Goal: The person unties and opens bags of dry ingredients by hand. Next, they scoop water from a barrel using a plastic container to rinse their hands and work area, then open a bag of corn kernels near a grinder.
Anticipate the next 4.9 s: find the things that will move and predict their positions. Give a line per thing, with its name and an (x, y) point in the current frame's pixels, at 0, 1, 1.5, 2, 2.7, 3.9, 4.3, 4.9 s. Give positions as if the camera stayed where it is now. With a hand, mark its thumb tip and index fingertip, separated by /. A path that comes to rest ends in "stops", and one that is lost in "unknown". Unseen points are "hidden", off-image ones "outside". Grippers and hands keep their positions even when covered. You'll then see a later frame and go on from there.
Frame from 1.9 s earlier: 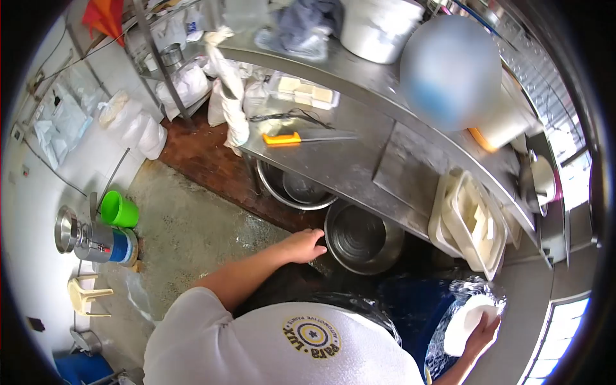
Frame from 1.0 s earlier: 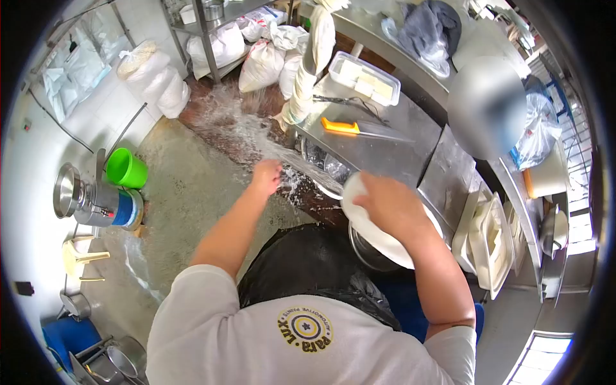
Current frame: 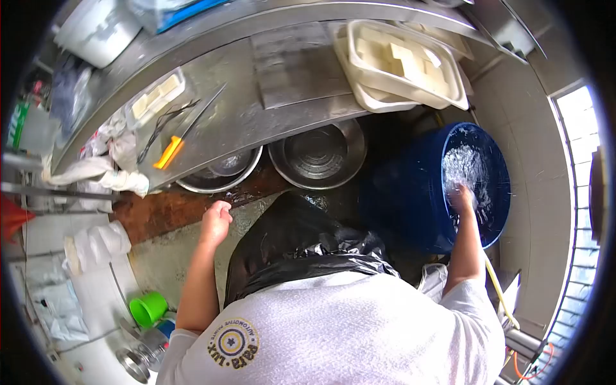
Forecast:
white cut plastic jug scoop: (462, 175) (388, 180) (318, 201) (333, 166) (275, 79) (273, 60) stops
left hand: (227, 208)/(229, 210) (266, 158)/(254, 140) (153, 144)/(143, 141) (169, 146)/(156, 142) (210, 353)/(214, 353) (174, 190)/(170, 186) (185, 177)/(183, 178) (130, 274)/(135, 279)
right hand: (452, 192)/(456, 188) (367, 163)/(371, 128) (297, 198)/(310, 171) (268, 142)/(275, 114) (237, 112)/(252, 88) (182, 165)/(182, 157) (183, 169)/(182, 162) (158, 171)/(159, 167)

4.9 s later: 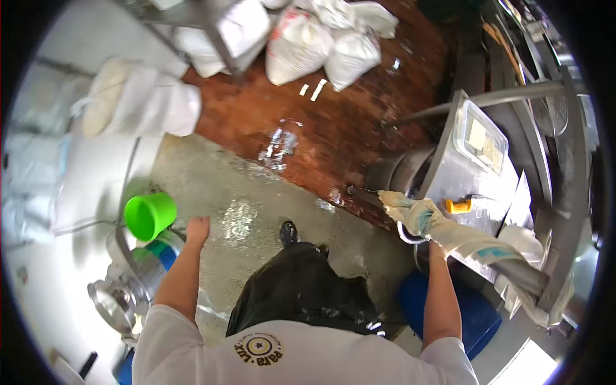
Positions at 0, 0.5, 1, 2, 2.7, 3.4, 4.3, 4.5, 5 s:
black plastic strip: hidden (135, 271) (78, 207) (85, 63) (119, 92) (84, 218) (106, 222) (108, 192) (111, 177)
left hand: (206, 217)/(205, 224) (123, 270)/(142, 274) (119, 200)/(115, 191) (66, 65)/(70, 73) (58, 96)/(67, 95) (81, 187)/(89, 185) (105, 214)/(105, 208) (111, 189)/(113, 184) (106, 181)/(101, 171)
right hand: (436, 223)/(442, 222) (173, 240)/(155, 221) (124, 198)/(126, 187) (329, 239)/(340, 232) (92, 134)/(102, 95) (122, 223)/(125, 205) (135, 193)/(142, 191) (126, 195)/(130, 181) (118, 176)/(120, 181)

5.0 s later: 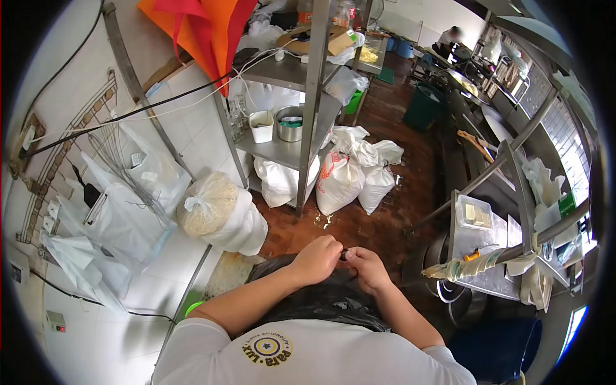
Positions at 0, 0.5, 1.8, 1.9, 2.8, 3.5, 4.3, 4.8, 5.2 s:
black plastic strip: (344, 254) (321, 250) hidden hidden hidden hidden hidden hidden hidden
large steel basin: (448, 290) (448, 290) (448, 290) (448, 290) (448, 290) (448, 290) (471, 301) (490, 314) (508, 334)
perforated steel colander: hidden hidden hidden hidden (449, 282) (449, 282) (468, 293) (466, 293) (460, 295)
left hand: (339, 257)/(336, 250) (315, 252)/(310, 253) (127, 146)/(123, 141) (142, 142)/(133, 139) (433, 311)/(433, 301) (453, 301)/(456, 293) (466, 298)/(463, 294) (459, 301)/(457, 298) (451, 306)/(450, 299)
right hand: (346, 254)/(343, 258) (335, 256)/(335, 256) (386, 326)/(390, 327) (383, 343)/(386, 345) (412, 382)/(410, 384) (449, 325)/(446, 329) (467, 301)/(466, 302) (483, 332)/(484, 331) (494, 358)/(496, 359)

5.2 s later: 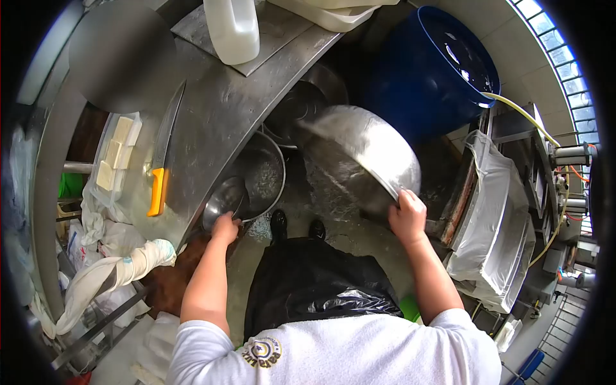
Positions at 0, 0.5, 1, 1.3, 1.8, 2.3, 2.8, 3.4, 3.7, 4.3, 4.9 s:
white cut plastic jug scoop: (232, 29) (232, 29) (232, 29) (232, 29) (232, 29) (232, 29) (232, 29) (232, 29) (232, 29) (232, 29) (247, 24)
large steel basin: (361, 162) (386, 123) (318, 114) (307, 99) stops
perforated steel colander: (225, 202) (272, 171) (235, 122) (269, 147) (272, 157) (273, 187) (362, 108) (362, 108) hidden hidden hidden
deep metal pot with handles: (255, 175) (255, 175) (255, 175) (254, 168) (254, 161) (282, 172) (349, 93) (349, 78) stops
left hand: (239, 220)/(231, 211) (245, 230)/(241, 220) (236, 180)/(221, 180) (255, 224)/(246, 216) (264, 224)/(251, 222) (281, 210)/(277, 206) (245, 237)/(238, 233) (231, 286)/(227, 287) (246, 252)/(243, 256) (251, 208)/(246, 211) (246, 4)/(228, 3)
right hand: (397, 202)/(402, 202) (410, 156)/(416, 154) (338, 130)/(339, 133) (291, 200)/(292, 189) (272, 193)/(277, 181) (315, 209)/(317, 197) (333, 140)/(333, 133) (461, 232)/(478, 229) (455, 226)/(473, 227) (434, 177)/(435, 169) (366, 93)/(363, 84)

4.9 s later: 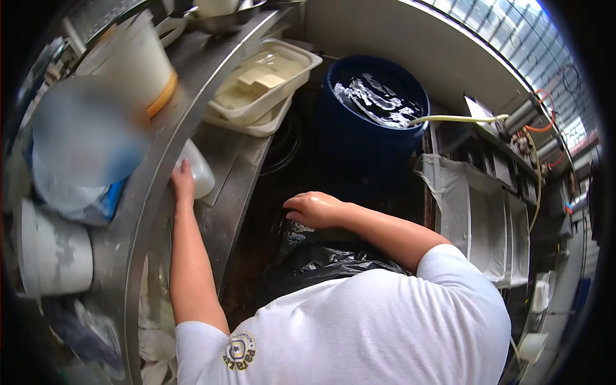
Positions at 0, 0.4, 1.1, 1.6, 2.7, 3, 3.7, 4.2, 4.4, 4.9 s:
white cut plastic jug scoop: (195, 170) (256, 200) (348, 183) (344, 103) (364, 100) (373, 96) (305, 227) (355, 223) (365, 160) (385, 96)
left hand: (187, 159)/(174, 159) (271, 168)/(267, 147) (392, 151)/(383, 147) (342, 144)/(334, 136) (266, 219)/(234, 200) stops
right hand: (291, 214)/(289, 203) (319, 184)/(318, 182) (394, 168)/(391, 169) (387, 116)/(394, 106) (368, 104)/(371, 103) (373, 77)/(381, 80) (328, 184)/(326, 194) (383, 186)/(382, 192) (406, 127)/(401, 138) (380, 104)/(380, 95)

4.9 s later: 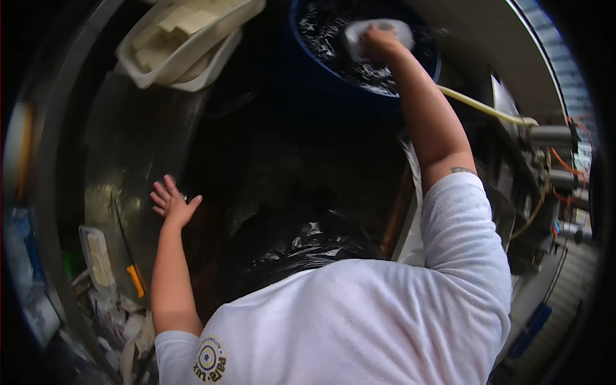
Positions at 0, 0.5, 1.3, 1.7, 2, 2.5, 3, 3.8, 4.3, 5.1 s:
white cut plastic jug scoop: (377, 38) (350, 44) (184, 230) (157, 270) (187, 162) (401, 58) (355, 60) (469, 148) (446, 287) (473, 327)
left hand: (198, 199)/(165, 175) (196, 200)/(162, 179) (191, 203)/(170, 190) (198, 279)/(199, 281) (225, 313)/(230, 315) (198, 252)/(200, 257) (211, 215)/(207, 218) (212, 180)/(209, 180) (212, 203)/(208, 200) (245, 256)/(241, 248)
right hand: (364, 51)/(367, 38) (350, 63)/(348, 56) (162, 223)/(142, 204) (178, 301)/(169, 294) (162, 172)/(148, 150) (377, 67)/(378, 65) (358, 62)/(361, 59) (509, 123)/(490, 128) (484, 284)/(469, 279) (492, 329)/(487, 322)

